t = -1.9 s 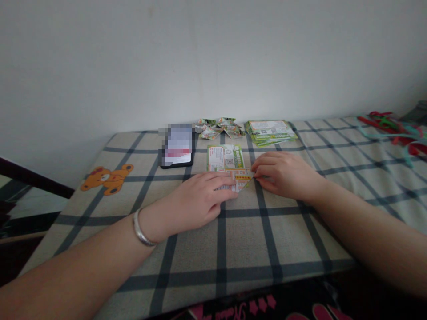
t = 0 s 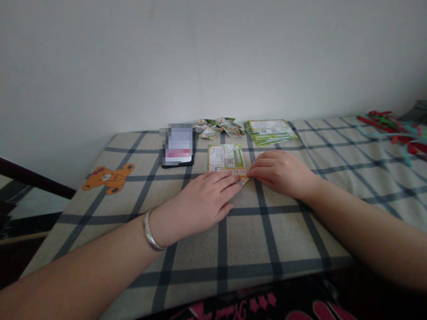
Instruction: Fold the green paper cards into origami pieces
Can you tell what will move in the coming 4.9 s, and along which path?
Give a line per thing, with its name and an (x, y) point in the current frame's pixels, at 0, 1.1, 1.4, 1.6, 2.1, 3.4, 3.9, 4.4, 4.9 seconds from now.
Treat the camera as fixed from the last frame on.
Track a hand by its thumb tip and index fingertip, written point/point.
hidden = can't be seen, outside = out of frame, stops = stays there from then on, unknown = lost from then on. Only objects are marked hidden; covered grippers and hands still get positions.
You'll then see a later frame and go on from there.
left hand: (233, 205)/(243, 185) (232, 204)/(244, 189) (232, 208)/(240, 194) (231, 207)/(238, 195) (229, 199)/(233, 190) (226, 189)/(230, 185) (217, 179)/(223, 172) (220, 176)/(220, 148) (226, 191)/(236, 188)
right hand: (253, 176)/(248, 177) (262, 176)/(256, 178) (262, 174)/(257, 176) (257, 177)/(250, 173) (252, 179)/(246, 178) (247, 185)/(238, 186) (249, 176)/(246, 174) (243, 171)/(246, 158) (246, 171)/(248, 171)

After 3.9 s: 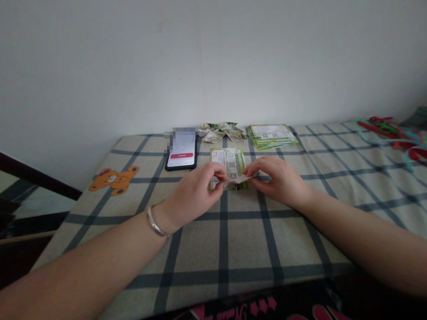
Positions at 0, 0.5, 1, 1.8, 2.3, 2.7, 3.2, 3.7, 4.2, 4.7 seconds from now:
left hand: (220, 182)/(226, 175) (223, 179)/(223, 152) (228, 193)/(238, 191) (227, 197)/(236, 187) (227, 194)/(236, 186) (228, 195)/(237, 190) (229, 196)/(238, 195) (230, 196)/(240, 194) stops
right hand: (251, 179)/(248, 177) (245, 175)/(248, 161) (248, 174)/(250, 174) (252, 190)/(244, 177) (255, 186)/(243, 179) (252, 183)/(247, 184) (246, 180)/(243, 183) (242, 178)/(237, 181) (242, 178)/(248, 177) (248, 182)/(244, 180)

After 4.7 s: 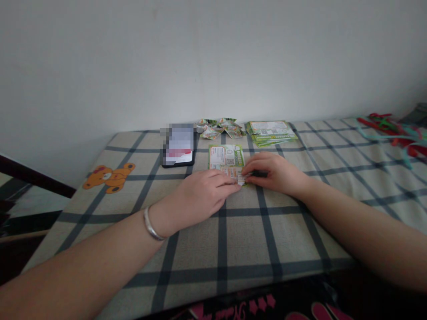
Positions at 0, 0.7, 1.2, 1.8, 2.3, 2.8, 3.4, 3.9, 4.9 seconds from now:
right hand: (247, 179)/(243, 177) (246, 179)/(240, 178) (246, 179)/(240, 179) (247, 189)/(243, 189) (248, 188)/(243, 189) (246, 190)/(242, 191) (251, 185)/(245, 186) (257, 178)/(253, 180) (251, 187)/(244, 187)

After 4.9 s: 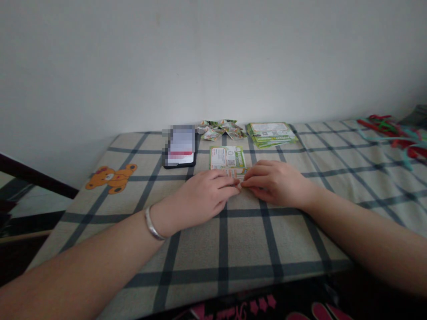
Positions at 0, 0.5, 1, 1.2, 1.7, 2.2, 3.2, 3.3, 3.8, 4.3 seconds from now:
left hand: (229, 197)/(239, 192) (231, 198)/(240, 191) (229, 196)/(238, 194) (228, 197)/(240, 191) (227, 193)/(237, 188) (222, 187)/(231, 175) (228, 194)/(235, 181) (230, 197)/(235, 182) (230, 195)/(231, 184) (229, 195)/(231, 187)
right hand: (252, 188)/(245, 188) (254, 185)/(249, 186) (258, 176)/(253, 177) (256, 174)/(250, 175) (255, 173)/(245, 168) (250, 191)/(240, 191) (246, 187)/(240, 181) (245, 188)/(243, 186) (241, 193)/(243, 193) (244, 197)/(243, 194)

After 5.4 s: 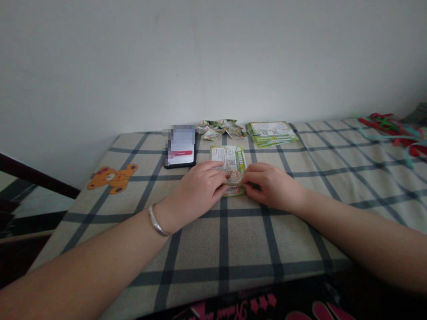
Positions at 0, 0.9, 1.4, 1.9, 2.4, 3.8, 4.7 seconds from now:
right hand: (246, 185)/(244, 189) (239, 182)/(240, 184) (245, 183)/(246, 184) (252, 179)/(254, 182) (252, 176)/(252, 179) (241, 180)/(247, 180) (243, 181)/(239, 182)

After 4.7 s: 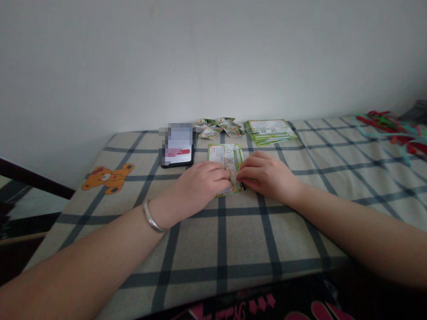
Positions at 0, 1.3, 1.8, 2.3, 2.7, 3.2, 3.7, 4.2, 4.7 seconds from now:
left hand: (225, 187)/(231, 187) (219, 184)/(225, 190) (214, 184)/(219, 194) (209, 184)/(217, 195) (210, 185)/(216, 194) (212, 184)/(216, 189) (221, 187)/(229, 172) (225, 193)/(224, 176) (224, 193)/(225, 170)
right hand: (241, 179)/(237, 181) (253, 183)/(244, 185) (261, 179)/(250, 184) (261, 177)/(251, 180) (264, 179)/(254, 184) (263, 171)/(256, 173) (244, 188)/(239, 175) (242, 189)/(235, 175) (241, 184)/(236, 178)

